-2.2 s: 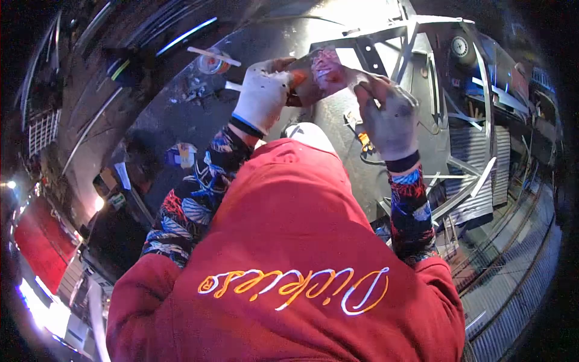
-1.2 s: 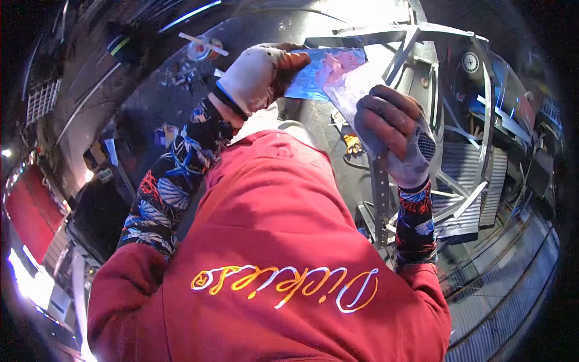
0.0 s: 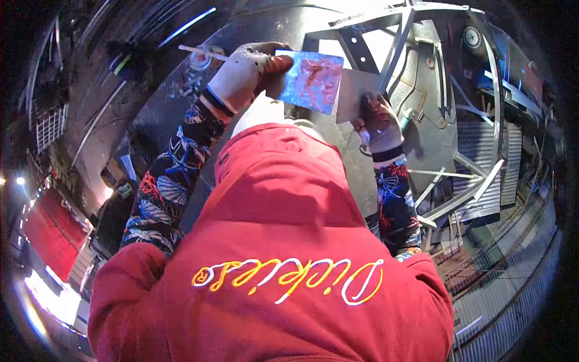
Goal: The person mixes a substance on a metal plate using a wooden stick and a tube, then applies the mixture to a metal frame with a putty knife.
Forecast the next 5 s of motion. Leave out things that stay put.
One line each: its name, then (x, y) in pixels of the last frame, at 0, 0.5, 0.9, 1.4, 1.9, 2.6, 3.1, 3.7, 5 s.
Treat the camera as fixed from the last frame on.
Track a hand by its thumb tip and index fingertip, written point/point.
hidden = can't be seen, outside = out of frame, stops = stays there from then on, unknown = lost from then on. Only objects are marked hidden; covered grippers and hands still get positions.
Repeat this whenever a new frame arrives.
metal mixing plate with pink filler: (306, 81) (307, 92) (295, 85) (302, 68) (303, 55) (315, 51) (263, 49) (275, 38) (236, 88)
flat metal putty spreader: (356, 96) (332, 71) (331, 98) (342, 68) (338, 80) (339, 107) (347, 72) (362, 67) (311, 87)
left hand: (287, 57)/(293, 54) (298, 65)/(301, 59) (291, 61)/(296, 56) (284, 51)/(292, 44) (289, 41)/(293, 39) (288, 30)/(302, 26) (239, 33)/(251, 27) (249, 54)/(250, 41) (222, 106)/(217, 96)
right hand: (380, 107)/(369, 92) (355, 85)/(344, 69) (367, 101)/(340, 86) (360, 84)/(354, 69) (344, 98)/(334, 83) (361, 100)/(341, 96) (369, 80)/(355, 69) (389, 81)/(374, 72) (315, 87)/(321, 87)

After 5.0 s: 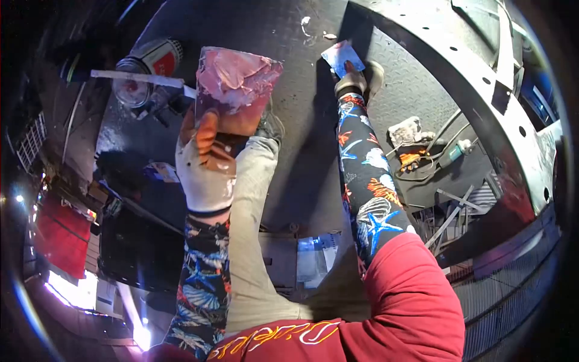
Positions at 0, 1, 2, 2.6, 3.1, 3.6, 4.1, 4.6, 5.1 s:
metal mixing plate with pink filler: (235, 91) (155, 143) (149, 165) (151, 150) (157, 142) (167, 131) (181, 109) (178, 161) (176, 147)
flat metal putty spreader: (343, 59) (337, 33) (476, 36) (425, 28) (495, 121) (455, 108) (536, 149) (509, 144) (455, 132)
left hand: (212, 133)/(202, 109) (159, 190)/(164, 169) (130, 222)/(123, 184) (138, 214)/(129, 176) (127, 202)/(129, 160) (127, 205)/(136, 155) (134, 188)/(142, 140) (134, 210)/(148, 168) (136, 203)/(145, 163)
right hand: (349, 60)/(355, 59) (364, 86)/(361, 42) (492, 30)/(485, 20) (440, 24)/(417, 9) (528, 134)/(501, 102) (477, 106)/(454, 96) (552, 160)/(538, 140) (532, 153)/(530, 130) (471, 133)/(473, 126)

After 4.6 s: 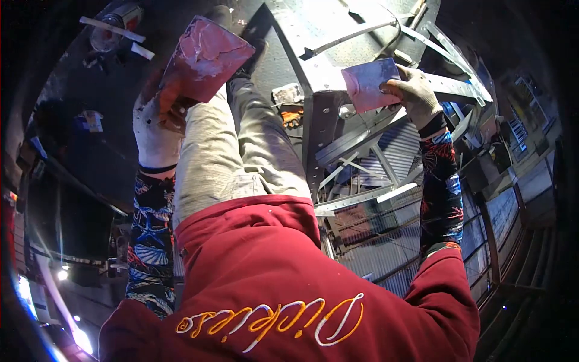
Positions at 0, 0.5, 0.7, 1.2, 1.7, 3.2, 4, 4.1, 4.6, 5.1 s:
metal mixing plate with pink filler: (204, 61) (208, 52) (209, 60) (218, 58) (217, 56) (217, 57) (210, 60) (211, 59) (219, 60) (281, 42)
flat metal putty spreader: (372, 85) (342, 79) (354, 80) (385, 84) (329, 70) (320, 86) (338, 69) (338, 49) (348, 108) (364, 84)
left hand: (157, 86)/(169, 64) (154, 84)/(166, 61) (165, 93)/(174, 73) (166, 82)/(179, 65) (172, 81)/(184, 61) (163, 80)/(181, 57) (158, 87)/(177, 62) (162, 85)/(179, 61) (177, 83)/(188, 58) (241, 49)/(246, 27)
right hand: (386, 89)/(386, 81) (349, 79)/(353, 79) (335, 90)/(339, 89) (400, 91)/(392, 87) (352, 72)/(337, 67) (344, 94)/(324, 88) (360, 78)/(340, 65) (344, 47)/(328, 38) (371, 122)/(357, 109) (378, 106)/(375, 92)

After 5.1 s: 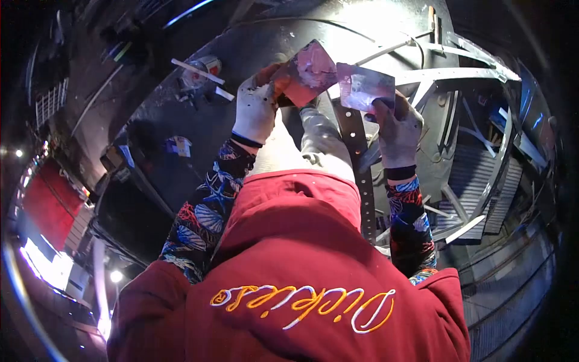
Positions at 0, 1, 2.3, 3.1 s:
metal mixing plate with pink filler: (304, 73) (332, 119) (317, 116) (325, 122)
flat metal putty spreader: (365, 89) (343, 142) (380, 125) (363, 143)
left hand: (281, 78)/(285, 68) (317, 112)/(323, 103) (291, 109)/(300, 100) (308, 112)/(314, 105)
right hand: (378, 100)/(379, 94) (358, 162)/(354, 151) (378, 138)/(383, 132) (357, 157)/(363, 144)

